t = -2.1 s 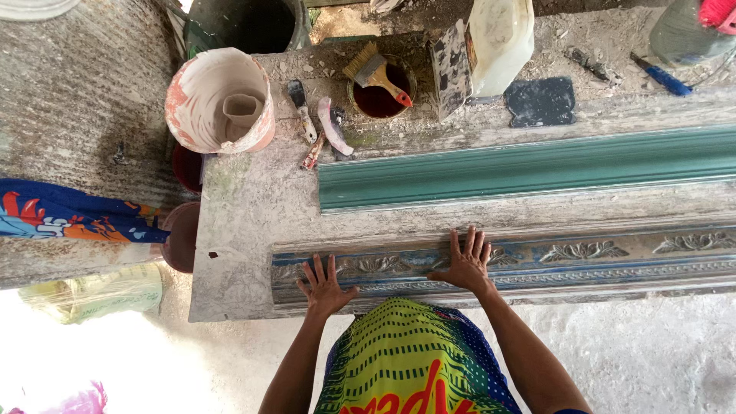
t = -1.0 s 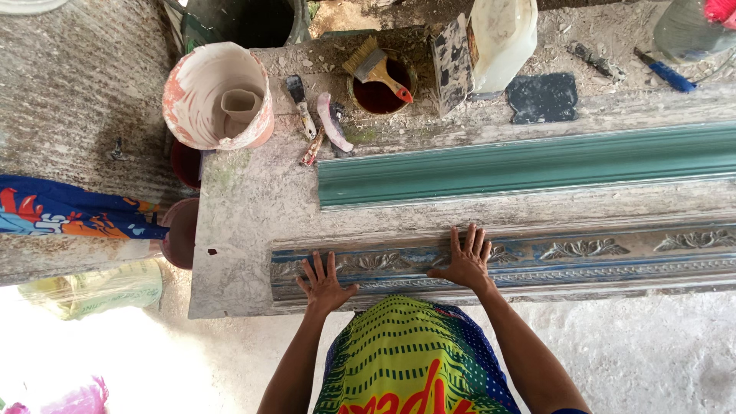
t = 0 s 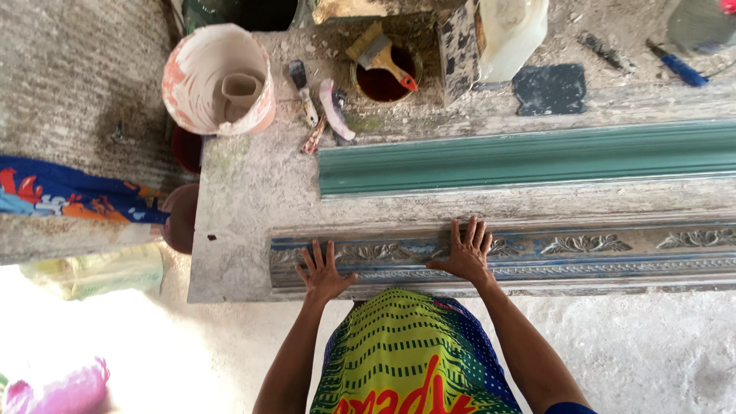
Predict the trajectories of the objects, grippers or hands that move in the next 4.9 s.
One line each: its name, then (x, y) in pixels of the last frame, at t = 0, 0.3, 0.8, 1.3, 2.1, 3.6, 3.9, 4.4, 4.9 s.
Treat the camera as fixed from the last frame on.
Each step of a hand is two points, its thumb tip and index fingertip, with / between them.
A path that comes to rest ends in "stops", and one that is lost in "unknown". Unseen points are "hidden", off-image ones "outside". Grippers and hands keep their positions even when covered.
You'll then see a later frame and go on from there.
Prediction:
white-handled putty knife with dark blade: (305, 93) (305, 93) (305, 93) (305, 92) (263, 230) (241, 263) (237, 268) stops
plaster-crusted scraper with red handle: (315, 136) (315, 136) (315, 136) (317, 120) (279, 233) (246, 261) (241, 265) (252, 252) (249, 252)
left hand: (356, 278)/(329, 243) (355, 276)/(328, 246) (316, 160)/(309, 150) (326, 127)/(316, 117) (278, 263)/(279, 256) (239, 273)/(245, 285) (233, 271)/(239, 285) (235, 272)/(241, 283) (237, 277)/(240, 279)
right hand: (427, 268)/(455, 219) (426, 268)/(454, 220) (430, 269)/(455, 235) (360, 331)/(384, 323) (254, 251)/(253, 250) (250, 272)/(256, 269) (244, 267)/(253, 266) (252, 269)/(260, 270) (250, 260)/(263, 263)

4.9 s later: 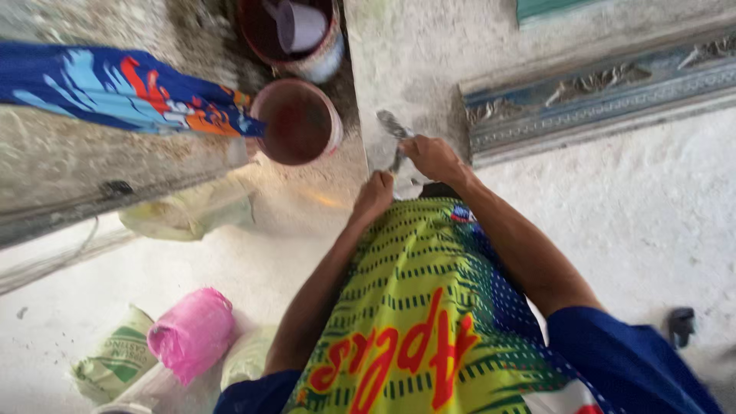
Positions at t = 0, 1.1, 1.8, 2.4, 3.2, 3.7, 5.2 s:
white-handled putty knife with dark blade: (397, 161) (392, 171) (378, 157) (380, 158) (381, 169) (384, 165) (374, 166)
plaster-crusted scraper with red handle: (403, 137) (408, 155) (390, 147) (397, 146) (398, 162) (404, 144) (390, 151)
left hand: (389, 171)/(384, 176) (377, 184)/(388, 195) (368, 170)/(380, 171) (361, 169)/(381, 176) (376, 170)/(388, 181) (373, 170)/(386, 185) (366, 171)/(378, 179)
right hand: (405, 146)/(414, 148) (416, 161)/(424, 179) (394, 157)/(403, 158) (394, 152)/(407, 156) (403, 165)/(411, 169) (408, 155)/(421, 159) (393, 168)/(408, 161)

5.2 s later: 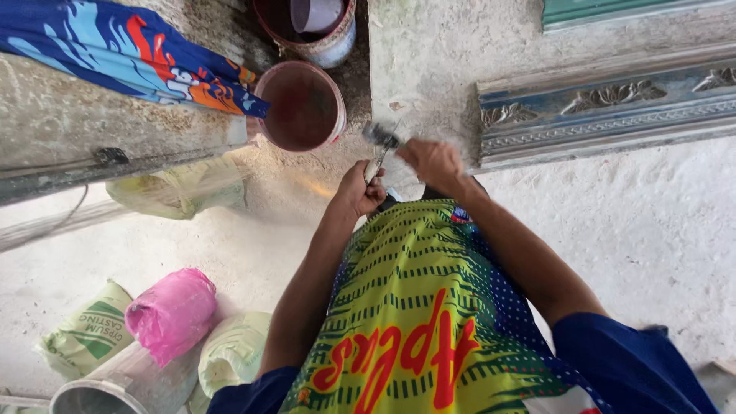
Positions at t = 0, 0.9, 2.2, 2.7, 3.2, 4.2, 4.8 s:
white-handled putty knife with dark blade: (378, 158) (388, 160) (397, 172) (392, 168) (390, 181) stops
plaster-crusted scraper with red handle: (397, 144) (439, 138) (418, 147) (416, 143) (413, 148) (418, 148) (417, 141)
left hand: (370, 162)/(381, 172) (397, 147)/(399, 159) (400, 165)/(400, 178) (399, 163)/(401, 177) (395, 159)/(402, 175) (391, 162)/(400, 177) (391, 165)/(395, 181)
right hand: (398, 161)/(413, 155) (445, 146)/(436, 147) (412, 147)/(425, 153) (412, 140)/(424, 148) (409, 151)/(421, 160) (411, 151)/(424, 157) (406, 148)/(421, 154)

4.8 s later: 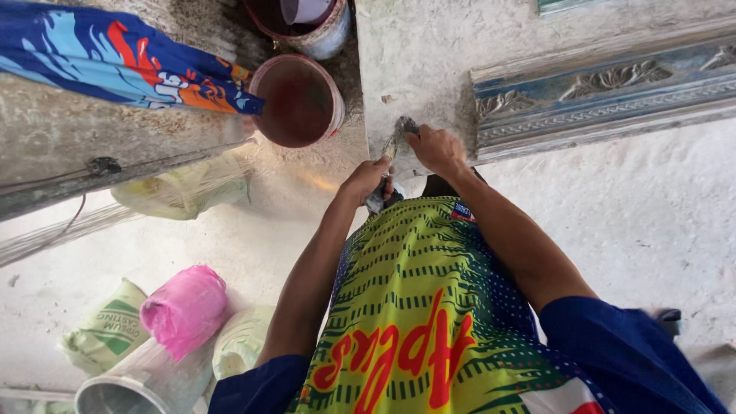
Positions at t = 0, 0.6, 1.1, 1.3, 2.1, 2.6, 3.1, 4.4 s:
white-handled putty knife with dark blade: (384, 170) (388, 161) (391, 163) (395, 167) (399, 169) (403, 170) (395, 172) (396, 178)
plaster-crusted scraper with red handle: (413, 132) (415, 132) (413, 139) (415, 146) (417, 150) (424, 145) (415, 155) (411, 166)
left hand: (388, 157)/(393, 173) (391, 162)/(384, 171) (395, 167)/(385, 169) (398, 176)/(384, 178) (400, 188)/(390, 181) stops
right hand: (402, 140)/(418, 145) (405, 138)/(419, 143) (409, 143)/(424, 149) (412, 147)/(427, 153) (416, 152)/(430, 156) (420, 150)/(434, 157) (414, 155)/(430, 157) (408, 163)/(421, 161)

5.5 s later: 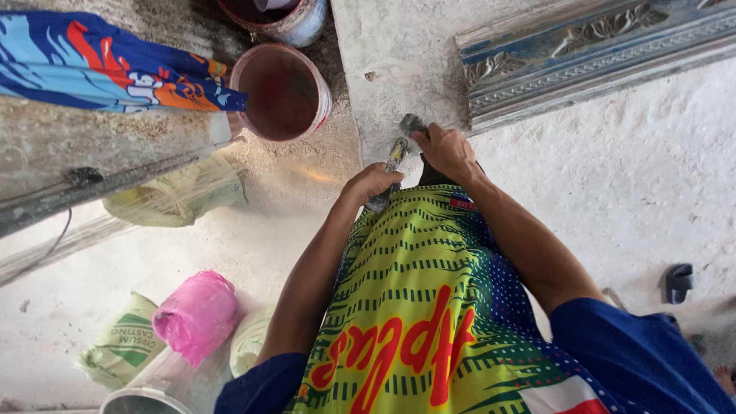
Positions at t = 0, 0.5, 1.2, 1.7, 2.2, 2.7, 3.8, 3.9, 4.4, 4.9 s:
white-handled putty knife with dark blade: (390, 170) (383, 168) (378, 168) (376, 164) (368, 167) (425, 151) outside outside outside outside
plaster-crusted scraper with red handle: (422, 131) (424, 134) (401, 126) (410, 123) (397, 137) (475, 126) (633, 4) outside outside outside
left hand: (405, 175)/(388, 168) (391, 159)/(387, 170) (383, 153)/(391, 165) (374, 152)/(384, 158) (372, 149)/(389, 162) (438, 145)/(436, 158) outside outside (459, 91)/(448, 91) (476, 67)/(465, 68)
right hand: (413, 141)/(429, 150) (413, 140)/(431, 142) (400, 131)/(413, 137) (397, 135)/(415, 135) (394, 138)/(411, 141) (455, 117)/(460, 124) outside/(605, 5) outside outside outside

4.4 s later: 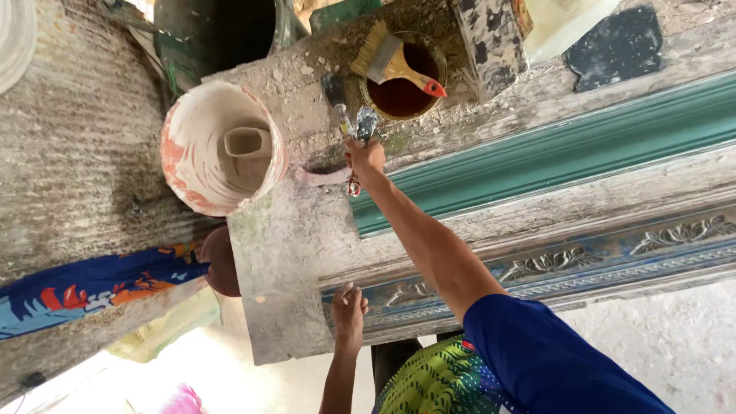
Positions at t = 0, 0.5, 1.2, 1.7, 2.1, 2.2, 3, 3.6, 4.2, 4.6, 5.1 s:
plaster-crusted scraper with red handle: (361, 146) (529, 80) (427, 275) (346, 293) (328, 326) (331, 325) (321, 323) (314, 314) (313, 342) (307, 346) (317, 314)
rectangular plaster-mottled scraping plate: (491, 44) (491, 44) (395, 316) (273, 322) (286, 321) (284, 321) (296, 316) (295, 312) (296, 312) (298, 319) (302, 321)
left hand: (358, 289)/(355, 284) (366, 276)/(363, 271) (361, 308)/(339, 269) (273, 336)/(275, 329) (327, 350)/(331, 354) (308, 338)/(293, 325) (309, 336)/(282, 323) (302, 329)/(279, 317) (307, 333)/(277, 317) (308, 337)/(282, 322) (315, 336)/(289, 322)
right hand: (342, 133)/(353, 144) (522, 57)/(535, 62) (416, 286)/(418, 270) (339, 302)/(342, 272) (323, 336)/(327, 316) (327, 336)/(333, 315) (320, 338)/(324, 313) (312, 334)/(317, 307) (306, 341)/(311, 318) (299, 336)/(302, 310) (310, 323)/(314, 303)

